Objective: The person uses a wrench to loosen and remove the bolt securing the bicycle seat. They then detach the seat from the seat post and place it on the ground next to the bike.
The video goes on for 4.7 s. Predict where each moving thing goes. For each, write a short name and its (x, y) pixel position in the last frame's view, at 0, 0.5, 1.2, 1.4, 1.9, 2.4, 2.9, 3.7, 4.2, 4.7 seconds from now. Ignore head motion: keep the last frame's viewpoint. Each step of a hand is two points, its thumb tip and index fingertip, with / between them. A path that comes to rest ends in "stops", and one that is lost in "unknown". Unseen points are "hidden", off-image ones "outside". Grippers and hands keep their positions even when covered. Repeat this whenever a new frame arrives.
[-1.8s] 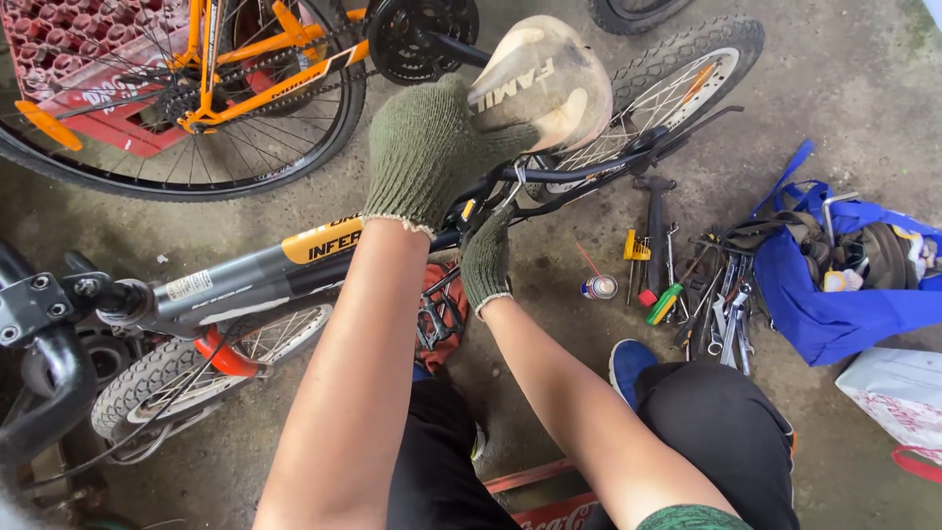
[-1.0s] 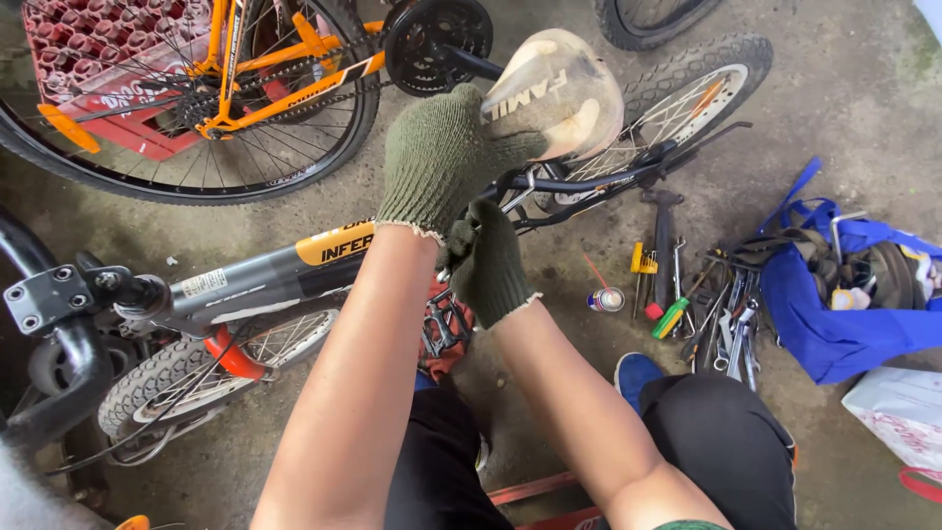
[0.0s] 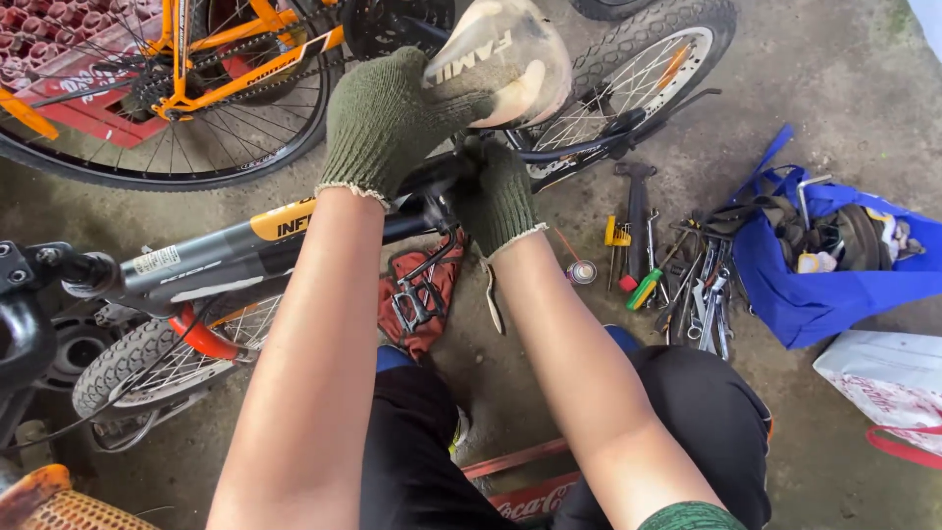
long silver offset ring wrench: (471, 220) (479, 231) (504, 152) (502, 152) (503, 152) (499, 156) (499, 156) (502, 159) stops
left hand: (490, 110)/(419, 93) (496, 107)/(421, 88) (472, 62)/(422, 83) (473, 62)/(421, 81) (474, 63)/(421, 86) (472, 63)/(419, 85) (470, 66)/(417, 86) (476, 73)/(420, 96) (494, 98)/(418, 93) (499, 111)/(422, 92)
right hand: (476, 146)/(475, 139) (544, 136)/(508, 153) (505, 161)/(503, 159) (502, 158)/(501, 162) (505, 161)/(506, 175) (496, 166)/(505, 166) (496, 165)/(495, 176) (501, 169)/(503, 181) (502, 170)/(501, 185) (507, 170)/(488, 206)

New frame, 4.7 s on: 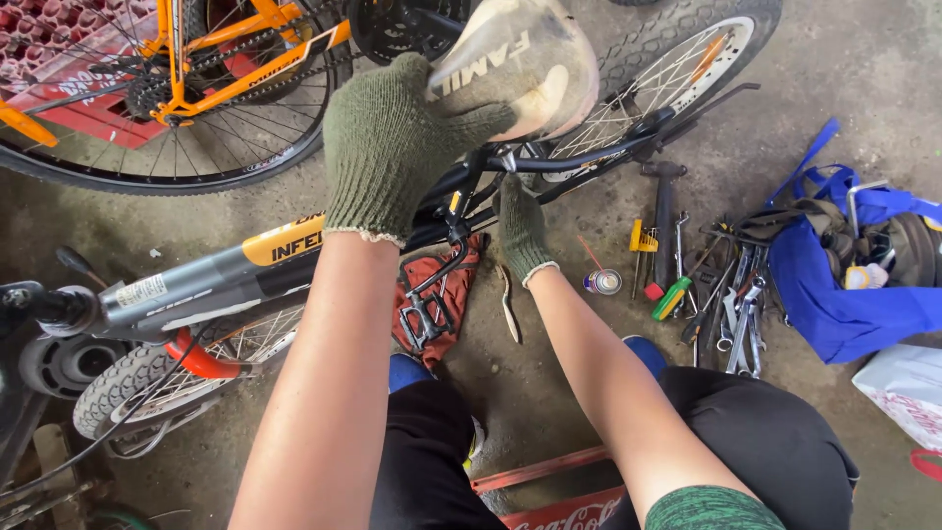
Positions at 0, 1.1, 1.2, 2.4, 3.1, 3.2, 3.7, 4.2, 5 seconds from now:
black and grey bicycle with worn white saddle: (299, 265) (308, 269) (309, 269) (284, 267) (286, 272) (285, 273) (291, 277) (274, 272) (299, 275)
long silver offset ring wrench: (511, 169) (481, 208) (482, 207) (460, 205) (409, 237) (403, 241) (496, 174) (398, 206) (545, 211)
left hand: (504, 121)/(418, 103) (519, 115)/(430, 94) (518, 117)/(428, 96) (488, 92)/(452, 28) (490, 98)/(448, 38) (490, 100)/(448, 38) (490, 110)/(453, 44) (485, 97)/(459, 43) (475, 132)/(429, 53)
right hand: (515, 175)/(496, 213) (449, 241)/(444, 232) (444, 246)/(436, 239) (409, 268)/(445, 208) (412, 210)/(394, 170) (402, 200)/(386, 162) (392, 203)/(383, 173) (399, 200)/(399, 181) (519, 215)/(511, 210)

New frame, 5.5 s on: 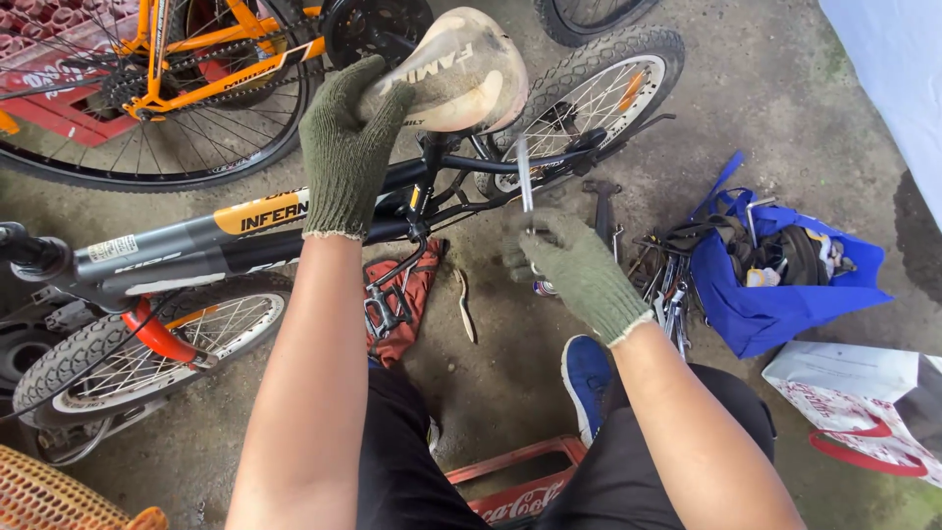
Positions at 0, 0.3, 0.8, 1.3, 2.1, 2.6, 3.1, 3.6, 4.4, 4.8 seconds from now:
black and grey bicycle with worn white saddle: (280, 238) (280, 235) (281, 229) (279, 226) (286, 218) (291, 214) (291, 213) (289, 214) (292, 221) (297, 219)
long silver offset ring wrench: (525, 188) (522, 220) (492, 198) (495, 196) (481, 170) (479, 164) (476, 165) (470, 165) (477, 169) (479, 170)
left hand: (405, 96)/(376, 66) (405, 93)/(376, 65) (402, 89)/(379, 62) (402, 81)/(377, 57) (411, 78)/(382, 57) (415, 79)/(387, 57) (416, 83)/(390, 60) (432, 85)/(388, 59) (444, 100)/(394, 66) (450, 107)/(397, 66)
right hand: (523, 246)/(512, 228) (516, 264)/(511, 257) (494, 219)/(493, 218) (495, 221)/(485, 221) (483, 184)/(473, 181) (476, 172)/(475, 167) (463, 175)/(465, 173) (442, 181)/(450, 177) (472, 179)/(445, 197) (467, 182)/(451, 187)

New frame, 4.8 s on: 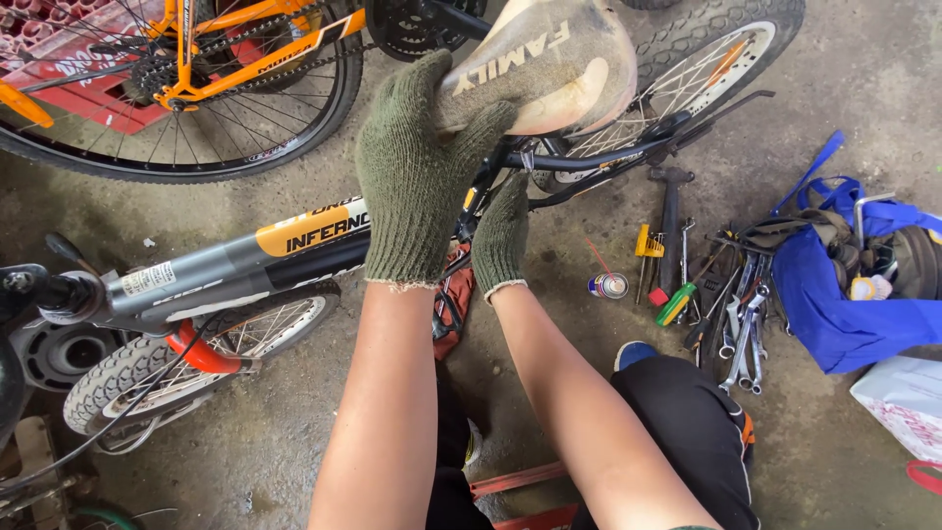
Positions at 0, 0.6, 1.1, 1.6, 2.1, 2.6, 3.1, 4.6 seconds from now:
black and grey bicycle with worn white saddle: (327, 253) (330, 257) (316, 256) (316, 258) (309, 249) (286, 202) (289, 192) (313, 192)
long silver offset ring wrench: (527, 166) (526, 167) (471, 243) (511, 214) (523, 249) (524, 255) (534, 239) (532, 303)
slim silver wrench: hidden hidden hidden hidden (460, 323) (460, 323) (460, 323) (464, 295)
left hand: (508, 111)/(443, 62) (508, 117)/(445, 63) (491, 118)/(436, 59) (493, 112)/(438, 65) (428, 73)/(434, 57) (372, 6)/(380, 18) (385, 20)/(386, 44) (472, 328)/(461, 309)
right hand: (515, 182)/(493, 185) (532, 178)/(491, 209) (528, 172)/(497, 188) (537, 179)/(515, 182) (542, 214)/(523, 210) (539, 219)/(526, 220) (549, 211)/(542, 212) (550, 328)/(554, 317)

